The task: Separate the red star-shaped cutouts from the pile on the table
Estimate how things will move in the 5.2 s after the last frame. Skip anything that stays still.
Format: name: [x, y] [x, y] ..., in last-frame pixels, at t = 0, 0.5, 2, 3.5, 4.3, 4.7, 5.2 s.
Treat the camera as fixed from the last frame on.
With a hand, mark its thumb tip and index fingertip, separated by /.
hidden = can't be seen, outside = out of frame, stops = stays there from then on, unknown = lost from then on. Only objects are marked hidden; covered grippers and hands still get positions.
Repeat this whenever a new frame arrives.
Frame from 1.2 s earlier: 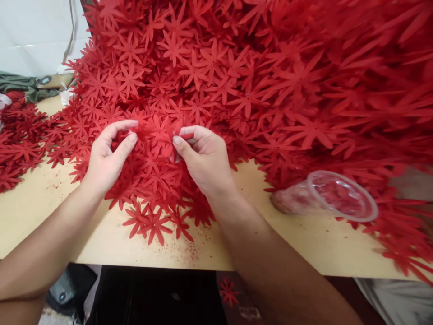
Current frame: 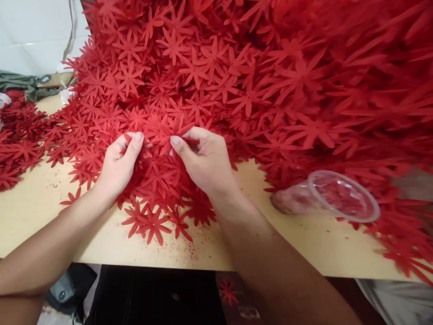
stack of red star cutouts: [153, 137] [152, 140] [136, 140] [149, 141] [144, 143] [145, 142] [136, 132]
left hand: [144, 133]/[147, 147] [154, 141]/[145, 144] [149, 141]/[139, 140] [158, 143]/[144, 154] [156, 145]/[145, 151] [158, 145]/[144, 156] [133, 126]/[124, 143]
right hand: [164, 136]/[175, 154] [153, 145]/[173, 164] [181, 129]/[188, 135] [150, 153]/[162, 147] [146, 155]/[151, 153] [155, 140]/[175, 164] [192, 128]/[190, 119]

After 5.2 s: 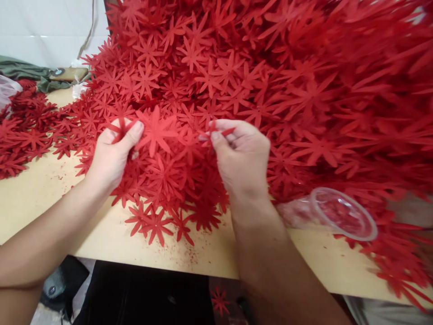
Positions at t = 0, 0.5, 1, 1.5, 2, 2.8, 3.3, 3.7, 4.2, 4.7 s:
stack of red star cutouts: [152, 131] [162, 140] [153, 148] [163, 160] [154, 162] [156, 155] [161, 153] [163, 151] [160, 152] [163, 146]
left hand: [151, 124]/[138, 141] [171, 142]/[160, 146] [167, 145]/[163, 148] [176, 154]/[172, 142] [177, 145]/[158, 160] [177, 142]/[161, 163] [179, 148]/[157, 161] [183, 157]/[172, 154] [177, 145]/[165, 158] [177, 145]/[158, 159]
right hand: [206, 133]/[205, 124] [177, 145]/[173, 138] [169, 152]/[168, 131] [204, 133]/[200, 123] [153, 163]/[156, 151] [157, 158]/[158, 149] [193, 139]/[193, 120] [177, 143]/[176, 145] [164, 152]/[164, 148] [175, 147]/[170, 134]

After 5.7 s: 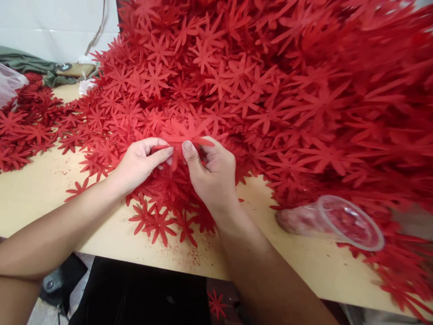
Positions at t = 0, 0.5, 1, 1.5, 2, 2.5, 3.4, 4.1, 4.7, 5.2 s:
stack of red star cutouts: [170, 146] [174, 144] [154, 145] [160, 144] [179, 153] [171, 138] [165, 150] [167, 138] [166, 132] [164, 131]
red star cutout: hidden hidden hidden hidden hidden [223, 136] [230, 140] [186, 164] [164, 178] hidden
left hand: [183, 153]/[172, 157] [183, 146]/[161, 157] [161, 122]/[161, 141] [173, 138]/[162, 149] [191, 160]/[183, 162] [170, 144]/[162, 146] [188, 151]/[172, 158] [179, 148]/[167, 148] [173, 131]/[158, 145] [169, 135]/[152, 141]
right hand: [184, 144]/[185, 157] [197, 143]/[196, 126] unknown

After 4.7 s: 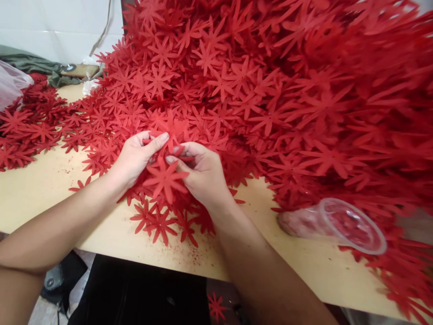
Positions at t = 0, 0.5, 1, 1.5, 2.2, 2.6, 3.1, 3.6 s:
stack of red star cutouts: [169, 132] [167, 131] [173, 133] [156, 144] [164, 141] [165, 137] [166, 143] hidden
left hand: [176, 131]/[161, 145] [172, 135]/[154, 141] [161, 129]/[162, 144] [169, 144]/[159, 152] [161, 142]/[159, 145] [166, 134]/[152, 149] [174, 144]/[167, 154] [115, 131]/[122, 112]
right hand: [161, 159]/[171, 157] [196, 136]/[200, 139] [192, 135]/[188, 129] [146, 154]/[150, 132] [179, 130]/[182, 131] [192, 118]/[194, 142] [164, 143]/[172, 143] [188, 138]/[222, 101]

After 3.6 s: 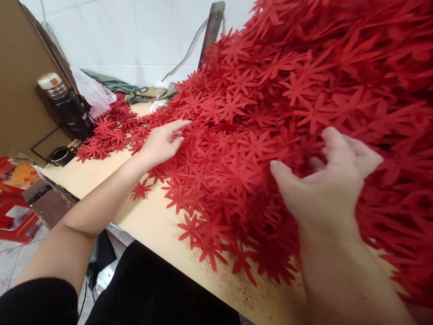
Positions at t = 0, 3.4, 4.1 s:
left hand: [180, 141]/[190, 125] [261, 144]/[298, 134] [273, 143]/[298, 152]
right hand: [261, 160]/[321, 128] [273, 127]/[276, 103] outside

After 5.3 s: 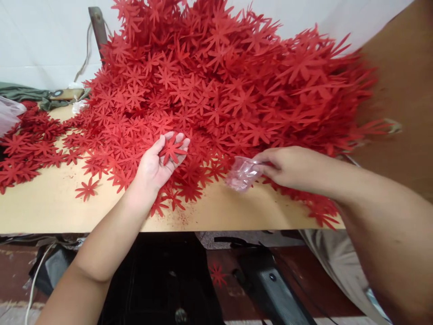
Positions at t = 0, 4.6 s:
left hand: [163, 139]/[172, 135] [216, 98]/[199, 74]

